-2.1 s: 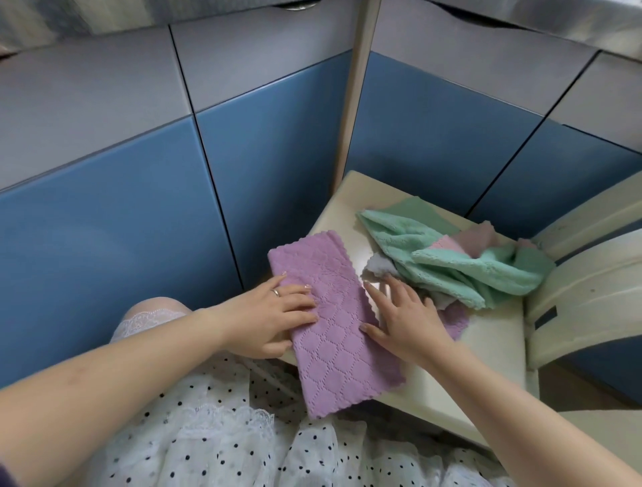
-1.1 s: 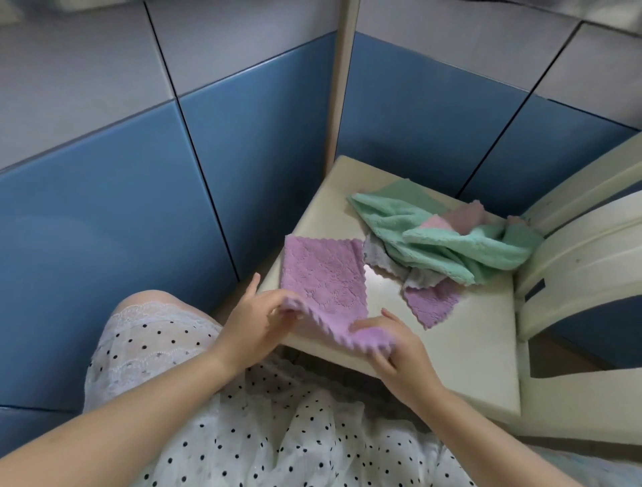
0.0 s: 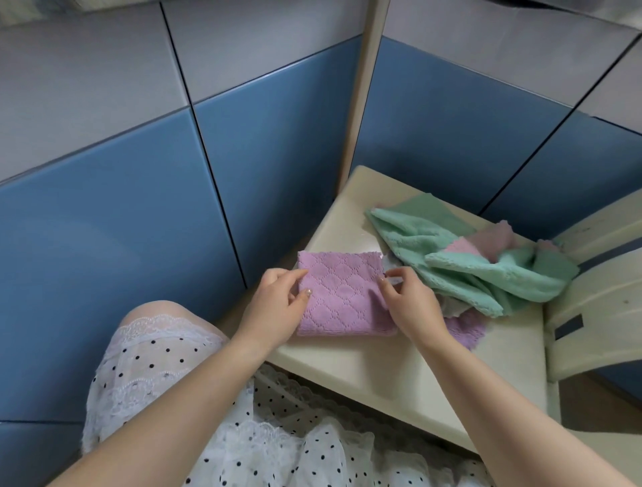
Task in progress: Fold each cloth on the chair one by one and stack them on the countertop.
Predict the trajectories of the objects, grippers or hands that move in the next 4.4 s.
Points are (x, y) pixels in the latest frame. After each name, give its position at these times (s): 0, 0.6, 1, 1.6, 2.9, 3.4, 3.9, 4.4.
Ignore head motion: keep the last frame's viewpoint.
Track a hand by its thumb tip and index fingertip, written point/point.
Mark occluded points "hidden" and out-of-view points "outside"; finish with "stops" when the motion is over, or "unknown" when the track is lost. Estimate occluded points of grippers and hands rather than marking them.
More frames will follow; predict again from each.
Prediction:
purple quilted cloth: (342, 293) (339, 293) (341, 295) (293, 296) outside outside outside outside
left hand: (306, 286)/(307, 268) (331, 288)/(325, 254) (303, 287)/(283, 253) (253, 285)/(261, 258) outside outside unknown
right hand: (380, 278)/(388, 276) (341, 299)/(348, 265) (375, 305)/(394, 272) (335, 298)/(327, 282) outside outside outside outside

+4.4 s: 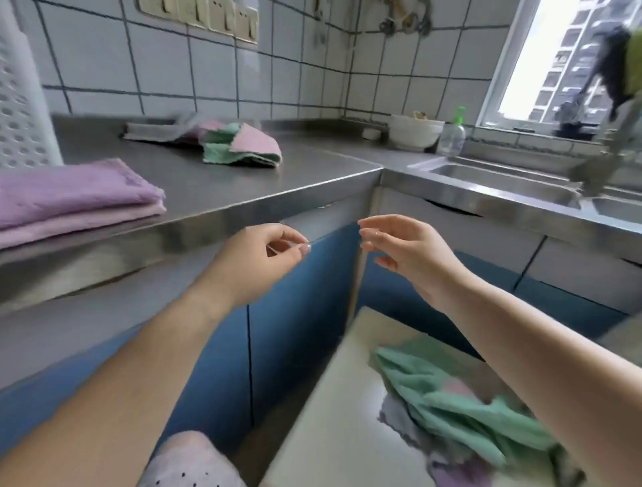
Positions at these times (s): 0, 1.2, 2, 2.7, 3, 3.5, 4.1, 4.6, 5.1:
green cloth with pink back: (481, 414) (475, 402) (467, 301) (404, 378) (382, 471) outside (375, 481) stops
left hand: (313, 247)/(312, 249) (454, 395)/(453, 395) (409, 215)/(412, 216) (313, 322)/(317, 326) (292, 445)/(296, 455) (295, 449)/(294, 460) (312, 405)/(302, 416) (309, 403)/(302, 392) (372, 485)/(363, 439)
right hand: (366, 232)/(356, 225) (480, 408)/(484, 405) (571, 293)/(575, 290) (503, 406)/(500, 409) outside outside (454, 459)/(457, 464) (470, 471)/(472, 462) outside/(390, 471)

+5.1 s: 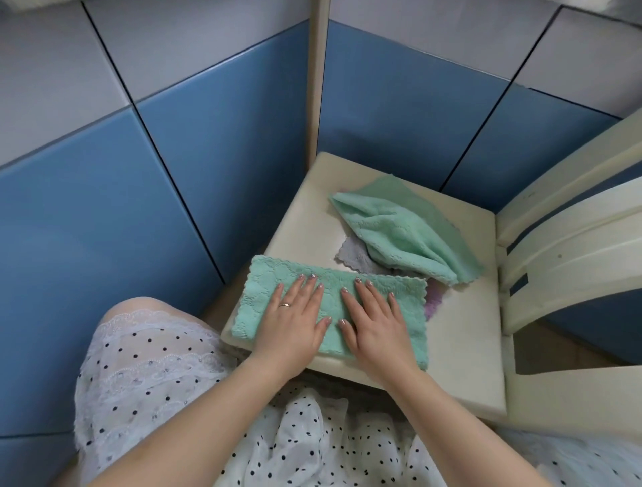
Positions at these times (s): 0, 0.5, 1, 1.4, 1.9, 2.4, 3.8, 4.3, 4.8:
green cloth with pink back: (333, 311) (321, 308) (311, 308) (311, 320) (311, 327) (318, 290) (314, 290) (313, 293) (301, 297)
left hand: (329, 315)/(321, 279) (320, 364)/(330, 345) (290, 321)/(284, 318) (266, 329)/(292, 304) (264, 349)/(287, 325) (276, 298)/(275, 300) (302, 283)/(287, 248) (264, 278)/(247, 257) (263, 292)/(268, 285)
right hand: (343, 321)/(348, 300) (353, 301)/(352, 279) (339, 323)/(345, 284) (345, 360)/(331, 312) (350, 379)/(327, 339) (347, 288)/(351, 308) (312, 291)/(328, 257) (347, 287)/(365, 267) (326, 295)/(321, 291)

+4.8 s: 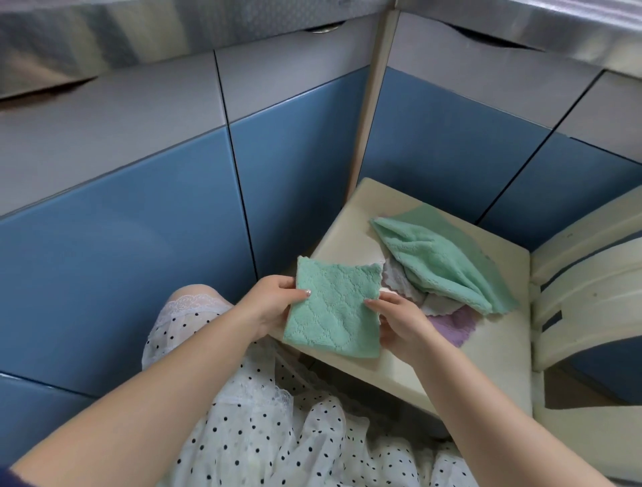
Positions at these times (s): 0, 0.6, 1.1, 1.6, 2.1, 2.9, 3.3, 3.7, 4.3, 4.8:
green cloth with pink back: (336, 307) (268, 109) outside outside (14, 5) outside stops
pink cloth with green back: (443, 259) (443, 259) (443, 259) (443, 259) (443, 259) (443, 259) (443, 259) (443, 259) (473, 230) (492, 208)
left hand: (309, 293)/(313, 288) (174, 63)/(168, 53) outside outside outside outside (359, 119)/(366, 117) (420, 241)/(425, 244) (438, 275)/(446, 259) (479, 215)/(476, 212)
right hand: (364, 304)/(359, 301) (300, 56)/(316, 65) outside outside outside outside (446, 144)/(436, 141) (459, 291)/(451, 290) (453, 303)/(450, 280) (474, 256)/(495, 227)

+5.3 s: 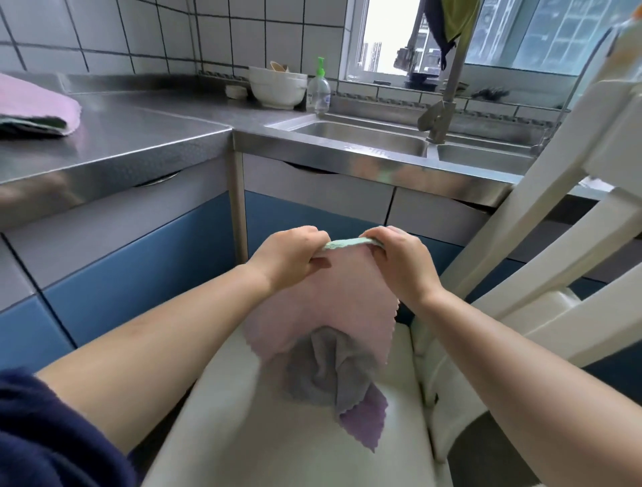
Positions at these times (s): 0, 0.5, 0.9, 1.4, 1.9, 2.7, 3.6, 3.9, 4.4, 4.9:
pink cloth with green back: (326, 296) (274, 263) (239, 357) outside outside (248, 473) outside outside outside outside
left hand: (329, 257)/(320, 249) (222, 197)/(226, 195) (148, 339)/(137, 345) outside (166, 448)/(168, 433) (194, 444)/(198, 420) outside outside outside outside
right hand: (374, 244)/(361, 240) (354, 200)/(349, 213) (337, 343)/(328, 346) outside (338, 430)/(337, 442) (317, 435)/(319, 413) outside/(285, 464) outside outside outside

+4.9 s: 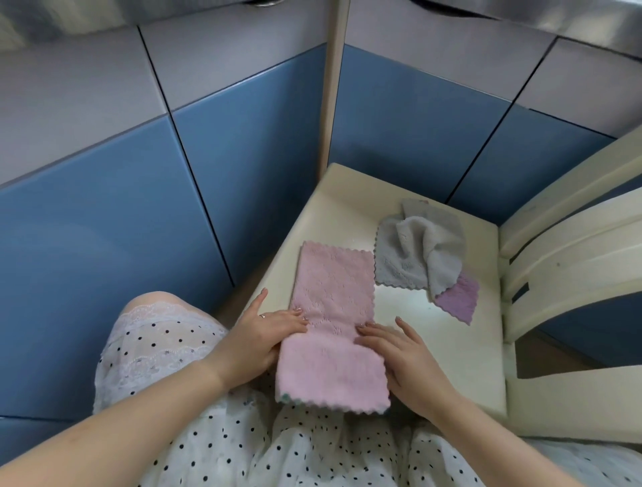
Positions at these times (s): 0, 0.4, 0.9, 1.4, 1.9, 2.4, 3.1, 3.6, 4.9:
pink cloth with green back: (334, 326) (341, 280) (335, 281) (335, 273) (335, 277) (334, 282) (238, 100) outside outside
left hand: (289, 336)/(305, 326) (308, 283)/(306, 261) (308, 274)/(303, 253) (328, 273)/(329, 244) (324, 269)/(314, 235) (305, 267)/(300, 252) (171, 79)/(164, 68) unknown
right hand: (369, 357)/(354, 337) (373, 288)/(369, 294) (370, 282)/(371, 289) (334, 277)/(340, 254) (347, 277)/(358, 252) (366, 280)/(371, 270) (301, 86)/(286, 55) outside outside

